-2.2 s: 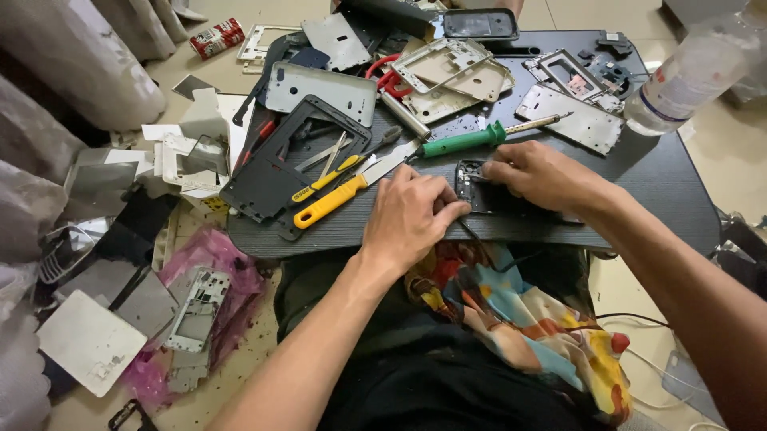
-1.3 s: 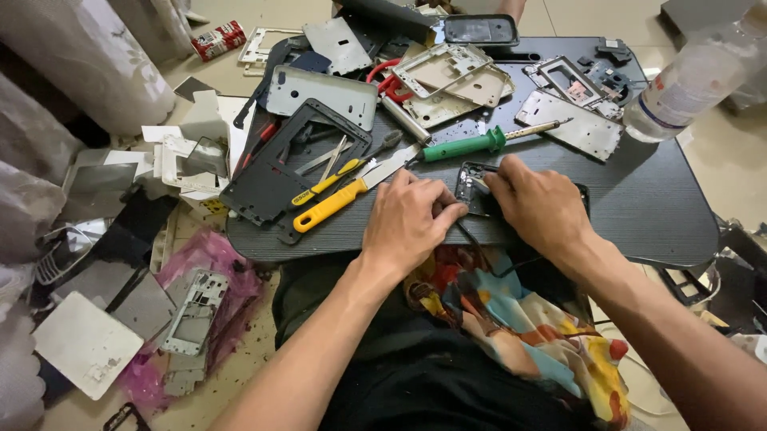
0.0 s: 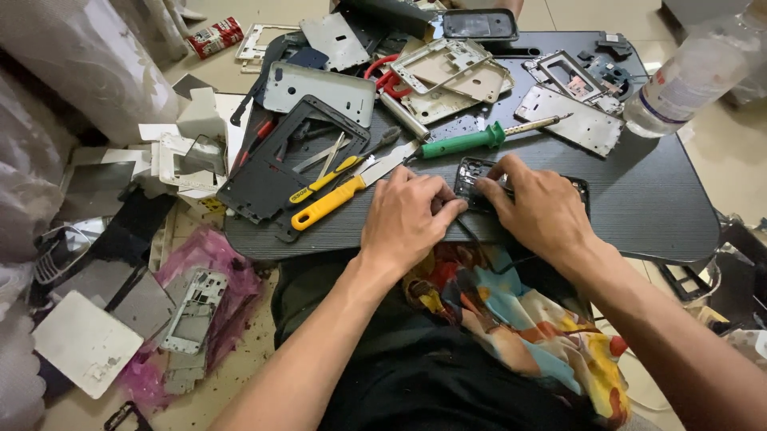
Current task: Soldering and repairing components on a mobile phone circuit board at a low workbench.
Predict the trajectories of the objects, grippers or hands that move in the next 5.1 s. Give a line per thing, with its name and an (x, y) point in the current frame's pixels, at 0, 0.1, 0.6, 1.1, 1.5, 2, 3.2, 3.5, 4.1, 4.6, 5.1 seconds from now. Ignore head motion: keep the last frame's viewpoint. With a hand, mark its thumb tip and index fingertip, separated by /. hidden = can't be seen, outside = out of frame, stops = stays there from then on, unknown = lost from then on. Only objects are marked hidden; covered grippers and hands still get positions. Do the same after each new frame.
green-handled soldering iron: (491, 135) (491, 135) (491, 135) (491, 135) (491, 135) (491, 135) (491, 135) (491, 135) (469, 118) (444, 176) (440, 174)
black opened phone chassis: (520, 193) (520, 192) (521, 193) (521, 194) (523, 194) (521, 200) (522, 204) (517, 199) (532, 168) (528, 156) (526, 158)
metal tweezers: (494, 182) (494, 181) (491, 175) (488, 170) (485, 165) (483, 170) (496, 166) (571, 176) (570, 164) (562, 159) (562, 162)
left hand: (458, 204)/(451, 204) (459, 204)/(451, 205) (456, 204)/(449, 204) (457, 202)/(450, 203) (457, 202)/(450, 203) (456, 203)/(451, 205) (460, 205)/(451, 207) (445, 165)/(440, 169) (442, 149)/(436, 151) (425, 213)/(433, 175) (421, 211)/(429, 172)
right hand: (488, 183)/(501, 182) (484, 184)/(502, 184) (484, 178)/(507, 186) (485, 179)/(507, 188) (491, 169)/(510, 181) (487, 161)/(498, 190) (502, 156)/(512, 190) (532, 186)/(580, 187) (532, 206)/(592, 163) (522, 186)/(577, 162) (523, 189)/(574, 161)

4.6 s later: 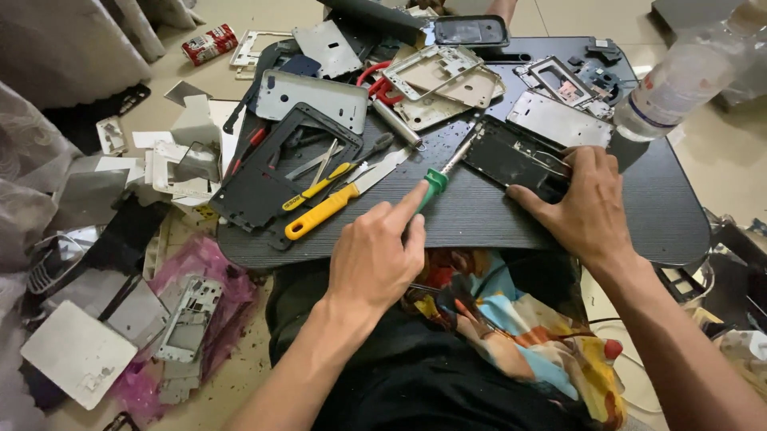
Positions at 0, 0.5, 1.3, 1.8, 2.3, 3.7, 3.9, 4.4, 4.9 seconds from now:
green-handled soldering iron: (434, 183) (430, 181) (430, 185) (428, 186) (431, 186) (430, 191) (432, 186) (429, 195) (427, 205)
black opened phone chassis: (518, 162) (516, 163) (516, 164) (514, 166) (512, 165) (509, 164) (509, 164) (502, 164) (498, 164)
metal tweezers: (551, 164) (551, 167) (551, 170) (550, 172) (549, 173) (545, 168) (545, 168) (524, 167) (522, 169)
left hand: (416, 220)/(423, 182) (412, 219)/(420, 179) (412, 226)/(418, 186) (410, 226)/(415, 190) (415, 226)/(417, 194) (388, 233)/(432, 205) (430, 245)/(436, 194) (446, 231)/(438, 208) (445, 229)/(441, 228)
right hand: (513, 191)/(566, 167) (514, 194)/(563, 166) (514, 197)/(559, 169) (515, 198)/(551, 162) (517, 197)/(548, 161) (518, 197)/(551, 176) (522, 197)/(546, 154) (493, 186)/(531, 173) (490, 190)/(527, 175)

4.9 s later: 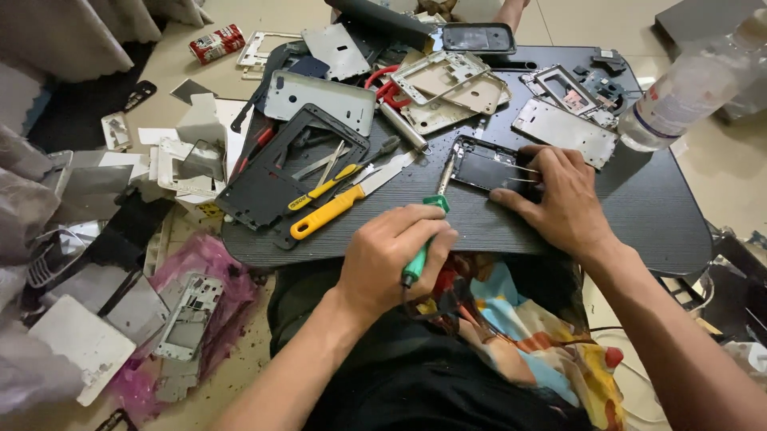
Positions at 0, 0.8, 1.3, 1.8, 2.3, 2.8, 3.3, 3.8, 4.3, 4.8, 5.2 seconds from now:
green-handled soldering iron: (435, 206) (441, 197) (441, 191) (439, 193) (437, 194) (435, 193) (434, 194) (429, 212) (428, 192) (431, 187) (425, 196)
left hand: (453, 231)/(448, 229) (453, 209)/(452, 220) (451, 198)/(451, 214) (447, 204)/(449, 215) (445, 204)/(448, 218) (440, 200)/(443, 215) (435, 199)/(441, 212) (441, 231)/(437, 228) (428, 190)/(434, 203) (429, 177)/(434, 199) (415, 183)/(424, 212)
right hand: (495, 195)/(533, 180) (495, 194)/(527, 180) (495, 193)/(527, 181) (495, 193)/(528, 180) (495, 194)/(526, 181) (494, 195)/(526, 181) (495, 194)/(526, 181) (495, 193)/(526, 182) (494, 193)/(527, 181) (493, 195)/(528, 184) (482, 198)/(515, 180)

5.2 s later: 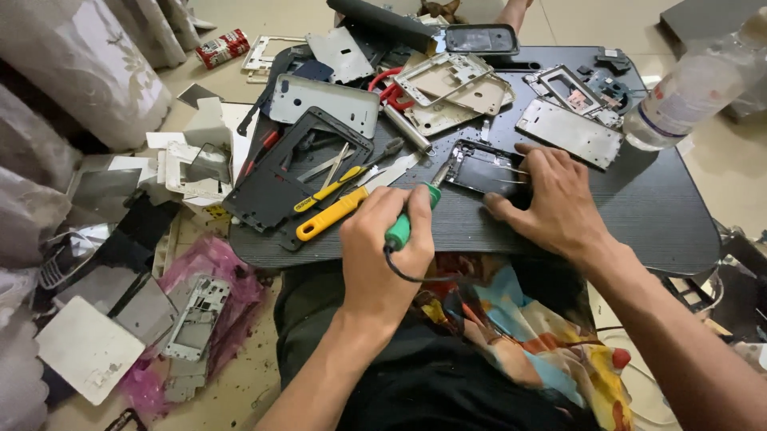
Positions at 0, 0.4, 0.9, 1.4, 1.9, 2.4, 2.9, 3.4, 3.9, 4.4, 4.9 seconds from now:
left hand: (420, 183)/(428, 212) (436, 214)/(436, 219) (414, 194)/(424, 206) (441, 203)/(444, 212) (441, 214)/(440, 218) (452, 214)/(443, 216) (450, 210)/(442, 214) (445, 210)/(436, 215) (443, 207)/(431, 215) stops

